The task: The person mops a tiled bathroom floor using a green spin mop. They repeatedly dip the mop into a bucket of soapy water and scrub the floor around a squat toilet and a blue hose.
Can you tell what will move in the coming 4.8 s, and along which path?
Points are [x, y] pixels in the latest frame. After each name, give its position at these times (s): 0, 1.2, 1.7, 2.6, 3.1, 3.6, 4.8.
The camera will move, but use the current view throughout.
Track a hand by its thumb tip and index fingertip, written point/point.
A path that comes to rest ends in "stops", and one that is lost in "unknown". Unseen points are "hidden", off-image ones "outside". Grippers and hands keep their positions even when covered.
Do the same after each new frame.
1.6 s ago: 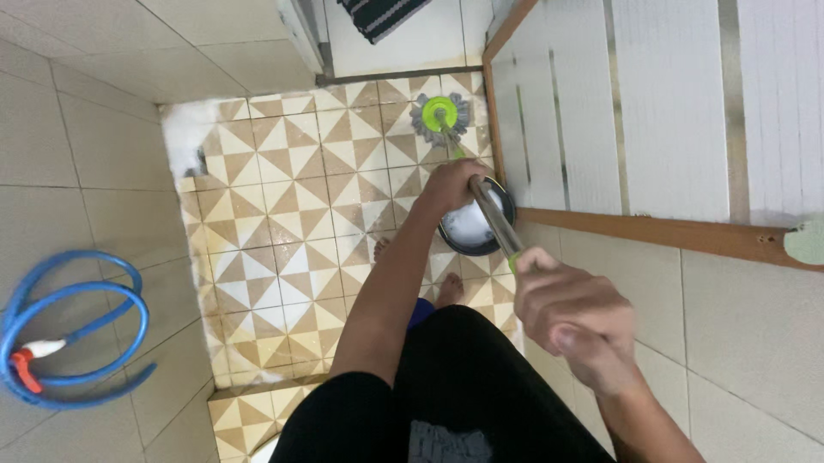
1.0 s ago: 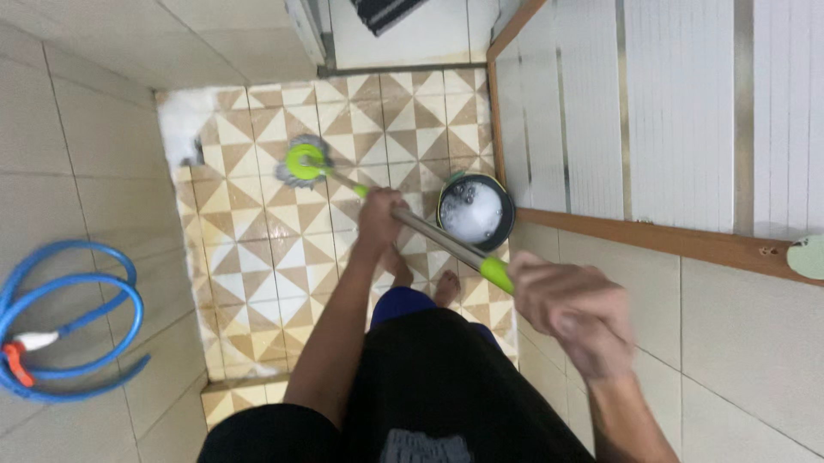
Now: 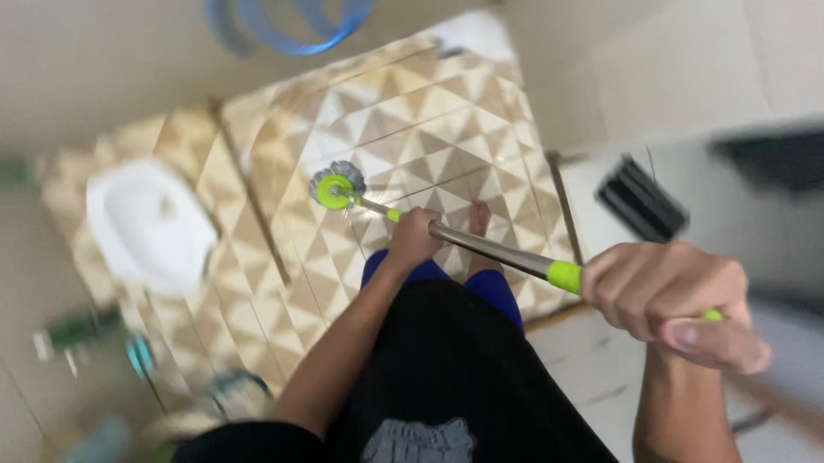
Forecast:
green spin mop with metal handle: [442, 231] [271, 308] [270, 402] [324, 237] [324, 338] [377, 176] [453, 127]
left hand: [444, 233]/[436, 233] [337, 247]/[336, 252] [312, 360]/[310, 355] [380, 200]/[367, 204] [349, 316]/[346, 322] [399, 165]/[395, 161] [467, 132]/[441, 144]
right hand: [694, 336]/[696, 334] outside/[289, 447] outside/[264, 429] [319, 456]/[380, 416] [351, 359]/[397, 343] [440, 249]/[471, 294] [542, 272]/[602, 252]

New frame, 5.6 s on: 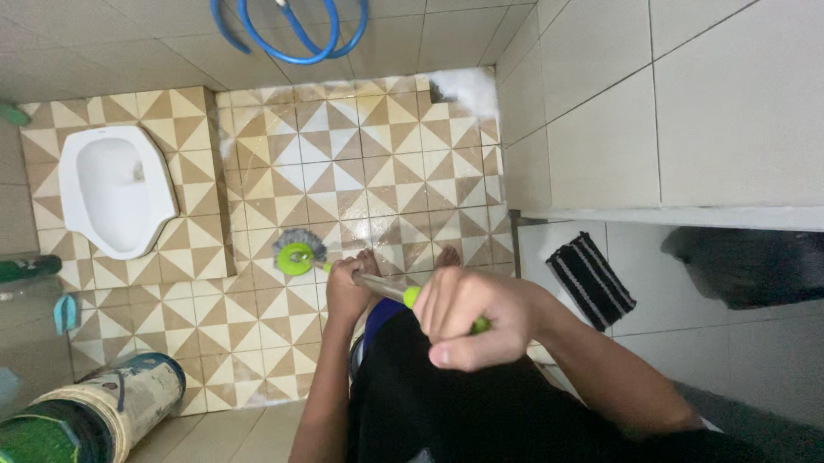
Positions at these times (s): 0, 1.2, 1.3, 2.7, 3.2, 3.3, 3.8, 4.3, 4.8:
green spin mop with metal handle: [366, 279] [400, 264] [366, 267] [311, 277] [388, 288] [377, 281] [318, 291] [367, 288] [360, 272]
left hand: [369, 266]/[368, 273] [406, 259]/[402, 259] [377, 256]/[369, 264] [325, 260]/[322, 261] [410, 270]/[403, 271] [408, 266]/[397, 267] [336, 271]/[327, 272] [382, 268]/[378, 266] [378, 248]/[379, 258]
right hand: [446, 353]/[492, 343] [506, 370]/[545, 367] [447, 332]/[490, 335] [359, 355]/[397, 375] outside/[384, 455] [266, 455]/[316, 447] [359, 405]/[403, 412] outside [302, 449]/[367, 435]

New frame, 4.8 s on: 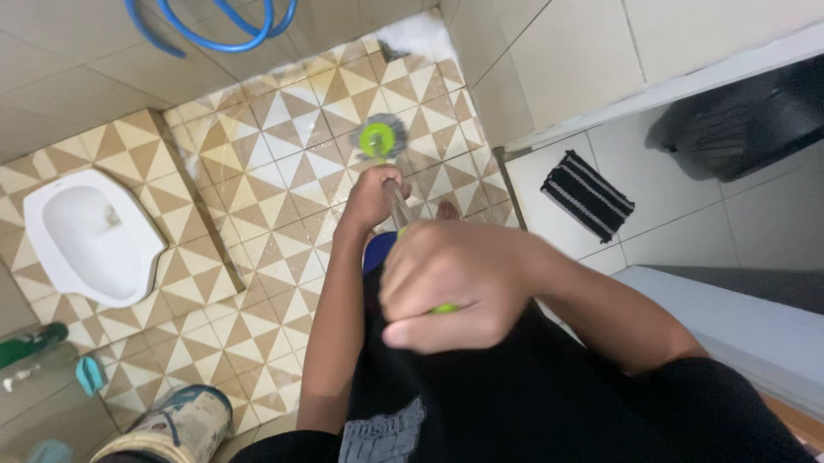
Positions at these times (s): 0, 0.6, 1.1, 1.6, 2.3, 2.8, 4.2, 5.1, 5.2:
green spin mop with metal handle: [393, 192] [364, 184] [411, 192] [308, 210] [413, 173] [311, 204] [318, 213] [422, 169] [401, 179]
left hand: [395, 184]/[398, 194] [365, 187]/[362, 185] [430, 193]/[421, 194] [320, 206]/[319, 210] [437, 175]/[426, 172] [330, 192]/[320, 200] [326, 209]/[322, 211] [435, 169]/[433, 160] [411, 179]/[409, 180]
right hand: [402, 329]/[461, 308] [452, 242]/[497, 253] [374, 344]/[434, 313] [360, 239]/[408, 248] [390, 309]/[452, 288] [366, 234]/[412, 249] [391, 243]/[430, 244] [444, 286]/[496, 283] [462, 290]/[510, 285]

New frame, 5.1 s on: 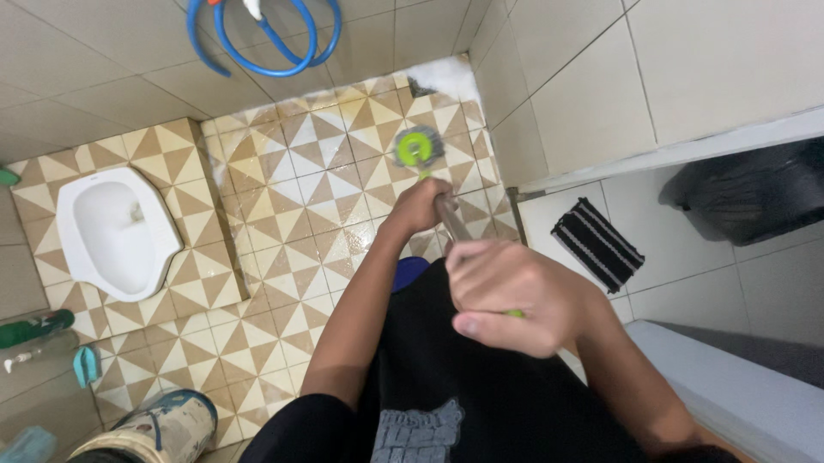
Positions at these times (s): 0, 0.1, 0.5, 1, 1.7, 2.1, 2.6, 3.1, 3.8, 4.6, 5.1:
green spin mop with metal handle: [444, 207] [423, 215] [350, 227] [438, 215] [360, 243] [408, 217] [438, 187] [340, 282] [358, 178] [298, 311] [398, 177]
left hand: [452, 206]/[451, 197] [429, 213]/[426, 213] [351, 225]/[349, 230] [453, 216]/[443, 215] [364, 241]/[359, 242] [404, 223]/[405, 220] [451, 197]/[439, 192] [347, 280]/[346, 275] [393, 165]/[392, 164] [314, 302]/[314, 294] [406, 178]/[409, 174]
right hand: [465, 323]/[513, 326] [482, 329]/[525, 328] [435, 258]/[463, 274] [432, 359]/[488, 336] [428, 315]/[471, 311] [489, 304]/[542, 306] [425, 310]/[482, 292] [396, 286]/[432, 278] [340, 274]/[376, 279] [320, 323]/[369, 315] [439, 232]/[475, 260]

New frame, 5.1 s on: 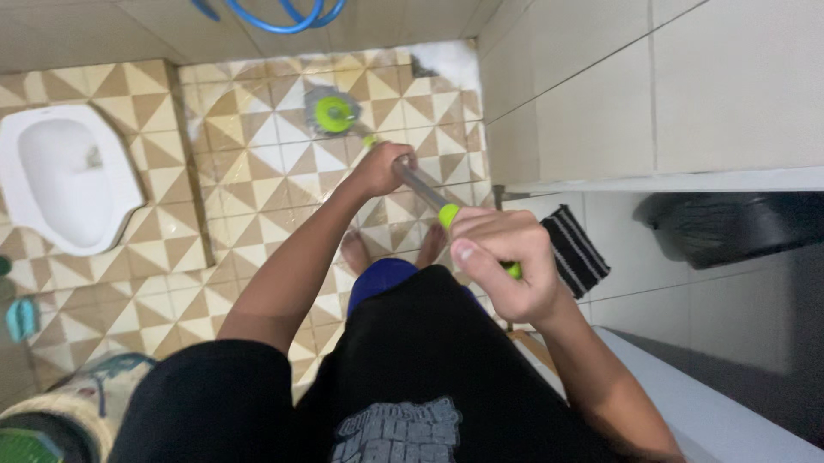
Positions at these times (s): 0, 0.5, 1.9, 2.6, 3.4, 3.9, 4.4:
green spin mop with metal handle: [406, 172] [441, 196] [445, 200] [307, 304] [317, 235] [261, 316] [323, 202]
left hand: [406, 173]/[410, 169] [443, 193]/[445, 190] [459, 194]/[458, 178] [321, 286]/[316, 273] [357, 211]/[355, 207] [287, 303]/[289, 294] [364, 189]/[368, 184]
right hand: [463, 243]/[494, 277] [488, 317]/[530, 321] [456, 338]/[510, 338] [368, 302]/[409, 316] [350, 363]/[405, 350] [286, 332]/[336, 328] [285, 330]/[335, 333]

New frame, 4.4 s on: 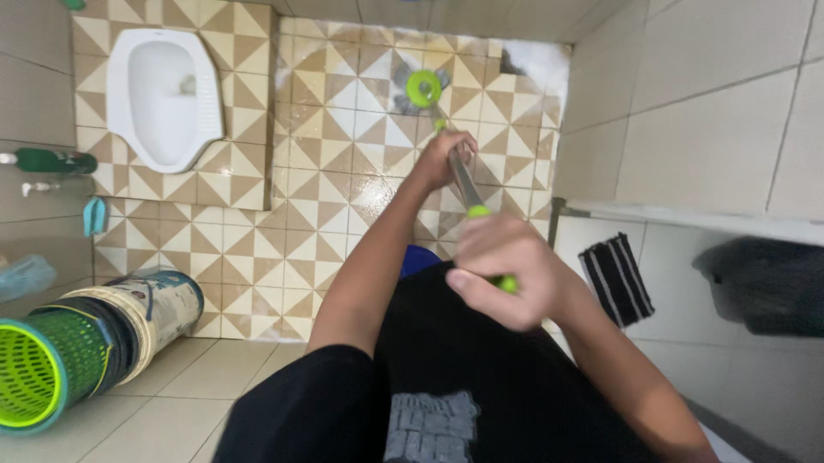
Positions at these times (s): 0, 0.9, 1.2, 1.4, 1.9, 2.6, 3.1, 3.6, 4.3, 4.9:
green spin mop with metal handle: [457, 159] [371, 259] [489, 223] [520, 167] [478, 238] [492, 266] [504, 187] [423, 246] [516, 195] [462, 248]
left hand: [469, 159]/[476, 154] [378, 248]/[380, 243] [487, 213]/[489, 219] [515, 160]/[521, 157] [471, 220]/[469, 212] [467, 265]/[467, 261] [497, 173]/[502, 175] [415, 238]/[413, 234] [516, 181]/[514, 183] [457, 248]/[460, 234]
right hand: [458, 276]/[510, 290] [487, 278]/[525, 296] [624, 383]/[672, 403] [521, 275]/[561, 279] [645, 430]/[695, 394] [725, 442]/[751, 426] [489, 331]/[513, 326] [573, 297]/[603, 298] [589, 324]/[634, 328] [686, 375]/[688, 370]

